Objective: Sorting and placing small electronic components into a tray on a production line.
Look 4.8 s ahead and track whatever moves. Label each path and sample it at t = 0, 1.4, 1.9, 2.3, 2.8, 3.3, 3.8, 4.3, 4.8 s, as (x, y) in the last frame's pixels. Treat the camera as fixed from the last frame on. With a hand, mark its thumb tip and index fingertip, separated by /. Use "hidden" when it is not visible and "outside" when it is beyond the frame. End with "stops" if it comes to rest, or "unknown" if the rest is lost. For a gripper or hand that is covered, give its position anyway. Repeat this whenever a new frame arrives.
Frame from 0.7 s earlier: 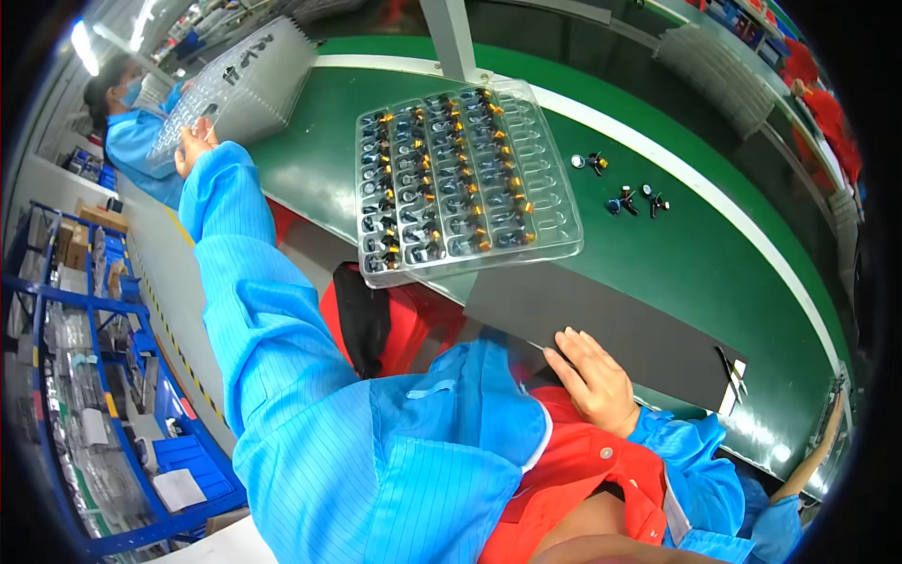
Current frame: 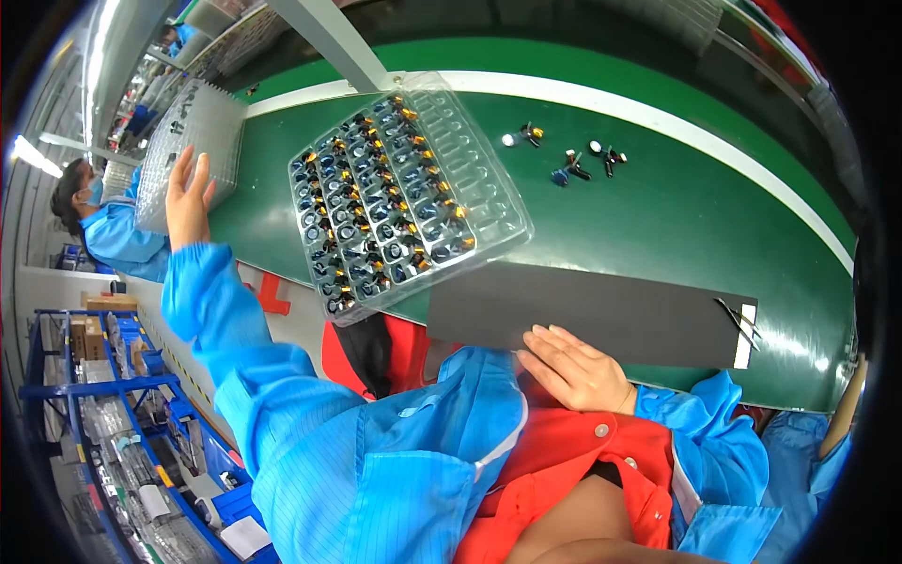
clear plastic tray of electronic components: (399, 202) (399, 202) (408, 192) (413, 191) (428, 191) (447, 196) (600, 213) stops
black tweezers: (738, 323) (741, 291) (715, 303) (612, 348) (604, 322) (630, 355) (618, 393) (610, 376) (601, 359)
long dark sheet with a white label strip: (599, 313) (599, 313) (599, 313) (623, 284) (640, 261) (650, 240) stops
left hand: (202, 159)/(190, 148) (669, 304)/(689, 265) (503, 242)/(502, 217) (493, 235)/(493, 218) (457, 265)/(460, 250) (462, 268)/(464, 253) (727, 332)/(740, 317) (714, 342)/(734, 325) (711, 313)/(729, 298)
right hand: (549, 372)/(534, 354) (748, 303)/(754, 290) (720, 317)/(718, 291) (615, 348)/(603, 311) (607, 312)/(597, 279) (618, 322)/(617, 308) (597, 388)/(620, 380) (601, 380)/(596, 367) (593, 348)/(620, 346)

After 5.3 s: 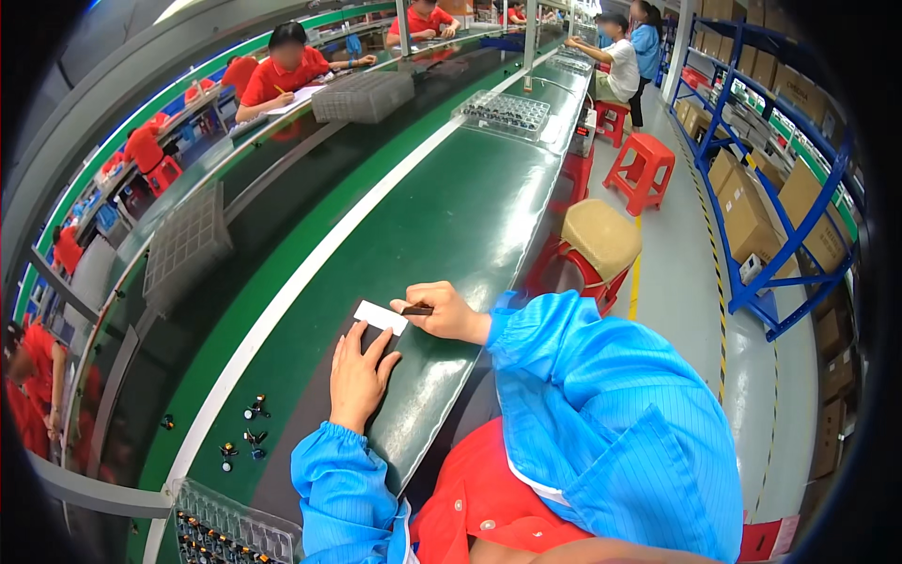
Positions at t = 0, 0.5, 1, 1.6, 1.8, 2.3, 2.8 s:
black tweezers: (417, 310) (390, 333) (388, 336) (389, 334) (390, 332) (370, 324) hidden
left hand: (396, 355)/(388, 331) (393, 358)/(382, 338) (391, 359)/(382, 339) (391, 361)/(382, 340) (392, 359)/(384, 339) (380, 354)/(374, 332) (348, 322)/(331, 306)
right hand: (397, 309)/(415, 310) (396, 333)/(404, 325) (393, 336)/(405, 328) (395, 334)/(406, 327) (396, 333)/(406, 325) (375, 328)/(388, 320) (351, 260)/(366, 278)

